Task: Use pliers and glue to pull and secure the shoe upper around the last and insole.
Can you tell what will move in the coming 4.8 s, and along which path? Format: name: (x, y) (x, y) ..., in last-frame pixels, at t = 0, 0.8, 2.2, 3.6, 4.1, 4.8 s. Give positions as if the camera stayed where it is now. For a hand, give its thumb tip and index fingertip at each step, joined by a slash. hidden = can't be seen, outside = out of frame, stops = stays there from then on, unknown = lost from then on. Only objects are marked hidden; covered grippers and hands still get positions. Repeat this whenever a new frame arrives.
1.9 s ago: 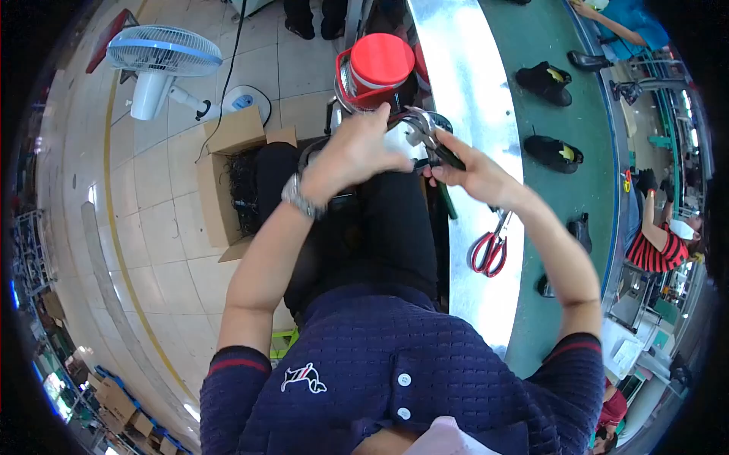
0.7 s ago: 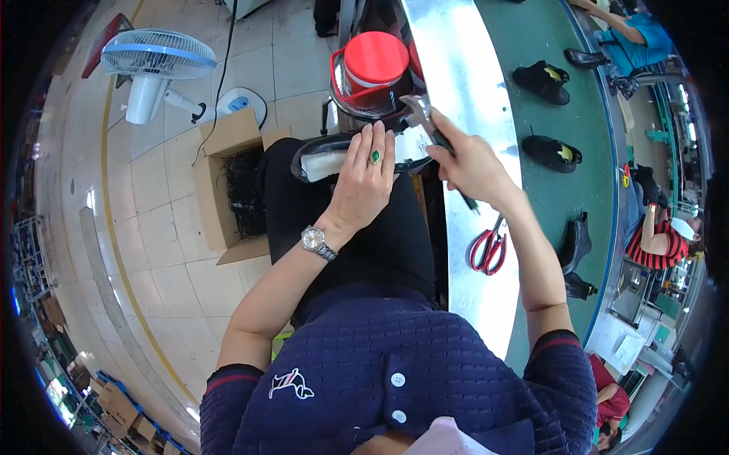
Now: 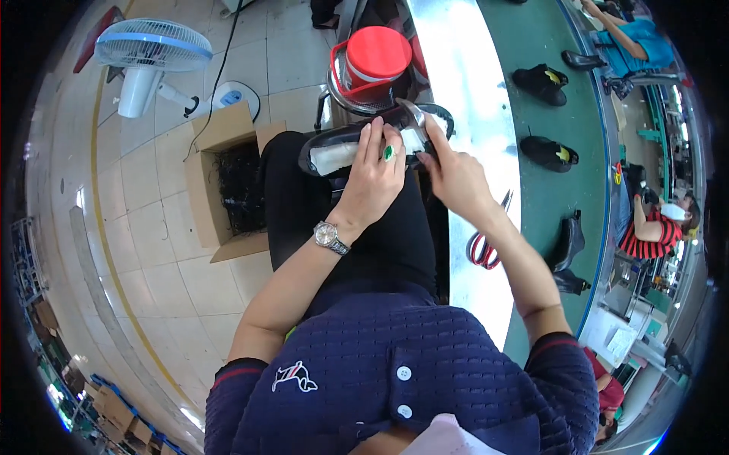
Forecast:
black leather ankle boot: (376, 141) (379, 144) (360, 171) (355, 234) (348, 217) (381, 250)
green-handled lasting pliers: (426, 134) (404, 179) (413, 158) (404, 265) (394, 254) (475, 211)
left hand: (391, 163)/(392, 132) (360, 169)/(362, 122) (307, 183)/(290, 116) (362, 197)/(356, 196) (349, 180)/(348, 180) (364, 158)/(403, 219)
right hand: (425, 156)/(425, 111) (397, 195)/(396, 158) (415, 187)/(414, 138) (380, 260)/(415, 281) (371, 248)/(403, 265) (473, 220)/(482, 200)

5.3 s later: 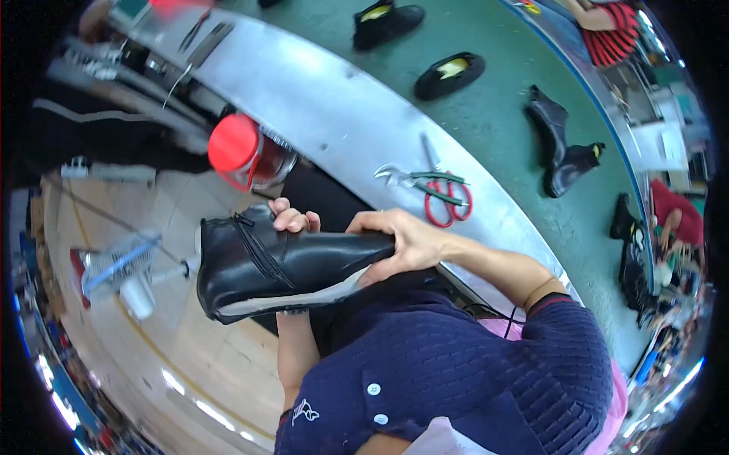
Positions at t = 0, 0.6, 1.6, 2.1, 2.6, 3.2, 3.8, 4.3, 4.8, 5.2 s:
black leather ankle boot: (285, 265) (412, 79) (526, 115) (515, 109) stops
black leather ankle boot: (449, 75) (449, 75) (449, 75) (449, 75) (449, 75) (449, 75) (449, 75) (460, 80) (379, 182) (330, 211)
left hand: (259, 211)/(273, 208) (377, 168)/(376, 102) (490, 371)/(507, 357) (515, 388)/(516, 386) (420, 222)/(422, 210) (356, 170)/(348, 141) (451, 263)/(465, 255) outside/(463, 451) (391, 260)/(355, 144) (351, 264)/(290, 192)
right hand: (365, 284)/(347, 247) (451, 194)/(479, 159) (530, 148)/(537, 144) (467, 151)/(475, 139) (454, 178)/(458, 171) (454, 175)/(454, 171) (468, 128)/(482, 112) (457, 78)/(464, 80) (384, 99)/(418, 124) (314, 163)/(300, 150)

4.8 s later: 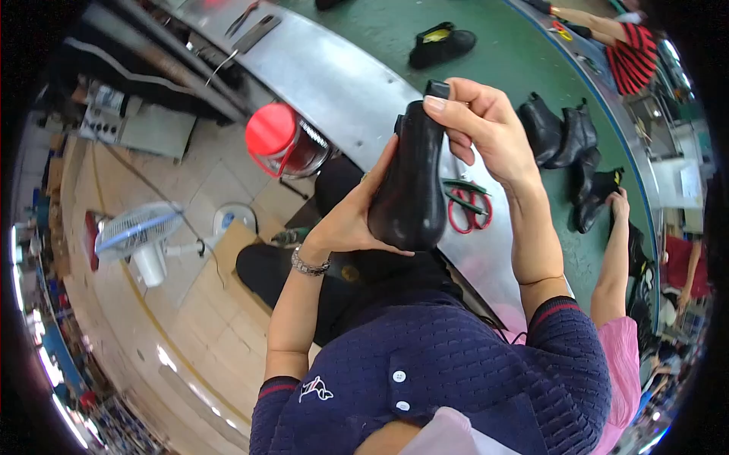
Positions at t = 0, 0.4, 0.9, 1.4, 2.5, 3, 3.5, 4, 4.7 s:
black leather ankle boot: (412, 176) (357, 204) (361, 221) (379, 252) (320, 267) (277, 294) (303, 274) (291, 273) (287, 273)
green-handled lasting pliers: (465, 193) (465, 193) (465, 193) (465, 193) (465, 193) (465, 193) (440, 182) (288, 246) (290, 239)
left hand: (414, 249)/(396, 139) (374, 251)/(329, 176) (387, 270)/(341, 209) (382, 247)/(354, 231) (305, 270)/(299, 229) (253, 276)/(287, 255) (277, 253)/(296, 243) (264, 247)/(254, 233) (266, 254)/(255, 237)
right hand: (429, 99)/(454, 125) (360, 146)/(347, 135) (375, 227)/(378, 212) (395, 248)/(419, 239) (332, 265)/(318, 236) (397, 204)/(393, 176) (432, 170)/(433, 165) (300, 260)/(292, 230) (307, 251)/(291, 222)

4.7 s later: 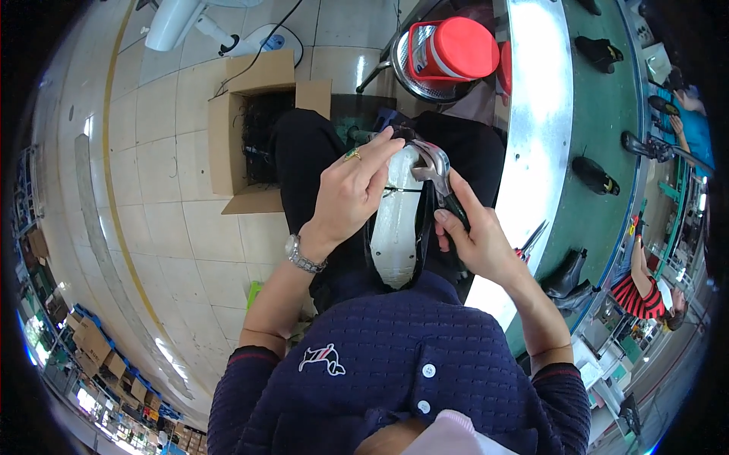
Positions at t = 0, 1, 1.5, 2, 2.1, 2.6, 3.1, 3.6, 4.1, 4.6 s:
black leather ankle boot: (396, 210) (401, 213) (397, 213) (401, 219) (402, 217) (398, 216) (393, 210) (405, 228) (405, 228) (474, 172)
green-handled lasting pliers: (445, 193) (468, 145) (442, 160) (517, 196) (517, 196) (517, 196) (517, 196) (517, 196) (522, 192) (519, 210)
red-handled scissors: (525, 247) (525, 247) (525, 247) (525, 247) (518, 258) (503, 275) (432, 270) (514, 246) (524, 257) (524, 257)
left hand: (383, 163)/(399, 140) (375, 151)/(390, 140) (373, 145)/(367, 112) (343, 157)/(395, 135) (342, 155)/(391, 131) (374, 196)/(348, 151) (390, 204)/(361, 158) (221, 211)/(221, 166) (360, 154)/(349, 126) (464, 141)/(482, 124)
right hand: (442, 216)/(445, 168) (441, 176)/(455, 117) (446, 180)/(451, 131) (514, 225)/(524, 221) (509, 250)/(519, 254) (500, 295)/(478, 264) (418, 266)/(417, 285) (490, 243)/(503, 243) (486, 187)/(512, 183) (502, 204)/(507, 185)

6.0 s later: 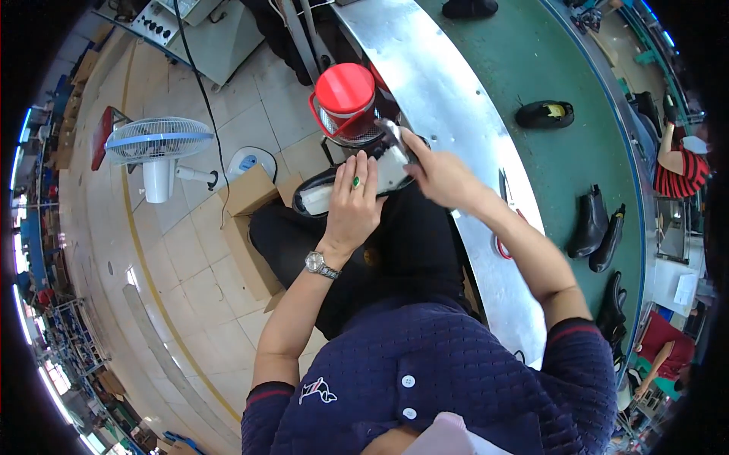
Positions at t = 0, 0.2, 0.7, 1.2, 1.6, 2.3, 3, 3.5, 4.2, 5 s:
black leather ankle boot: (357, 182) (350, 179) (343, 176) (341, 177) (344, 171) (331, 169) (325, 172) (311, 236) stops
green-handled lasting pliers: (401, 144) (402, 131) (394, 121) (377, 132) (372, 154) (339, 164) (316, 163) (355, 204) (314, 253) (279, 203)
left hand: (372, 202)/(363, 162) (371, 198)/(361, 161) (371, 191)/(358, 157) (371, 189)/(358, 159) (354, 189)/(338, 152) (342, 191)/(331, 164) (327, 202)/(305, 169) (329, 250)/(286, 222) (311, 261)/(300, 243) (305, 225)/(304, 201)
right hand: (409, 151)/(408, 112) (401, 154)/(398, 115) (395, 152)/(391, 111) (389, 163)/(377, 124) (388, 169)/(374, 132) (369, 179)/(346, 136) (341, 186)/(326, 143) (373, 220)/(355, 176) (356, 254)/(319, 238) (313, 201)/(271, 185)

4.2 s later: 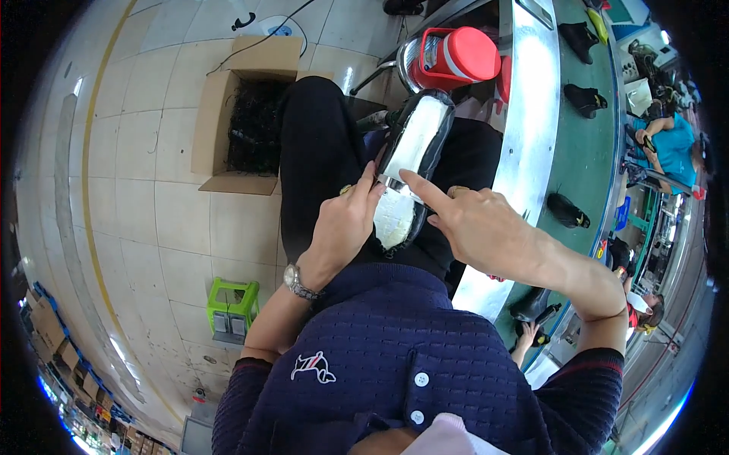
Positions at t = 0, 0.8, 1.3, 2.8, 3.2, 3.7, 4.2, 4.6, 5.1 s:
green-handled lasting pliers: (410, 191) (439, 118) (425, 135) (392, 209) (433, 223) (368, 250) (382, 284) (398, 227) (429, 127)
left hand: (378, 189)/(375, 161) (413, 153)/(400, 121) (409, 173)/(393, 130) (404, 212)/(389, 146) (366, 189)/(389, 166) (398, 227)/(372, 165) (408, 251)/(401, 219) (402, 252)/(398, 225) (418, 176)/(400, 136)
right hand: (442, 222)/(415, 177) (453, 145)/(439, 92) (440, 169)/(422, 123) (426, 224)/(395, 181) (459, 230)/(397, 226) (438, 240)/(382, 216) (421, 269)/(371, 269) (438, 241)/(385, 217) (450, 155)/(432, 106)

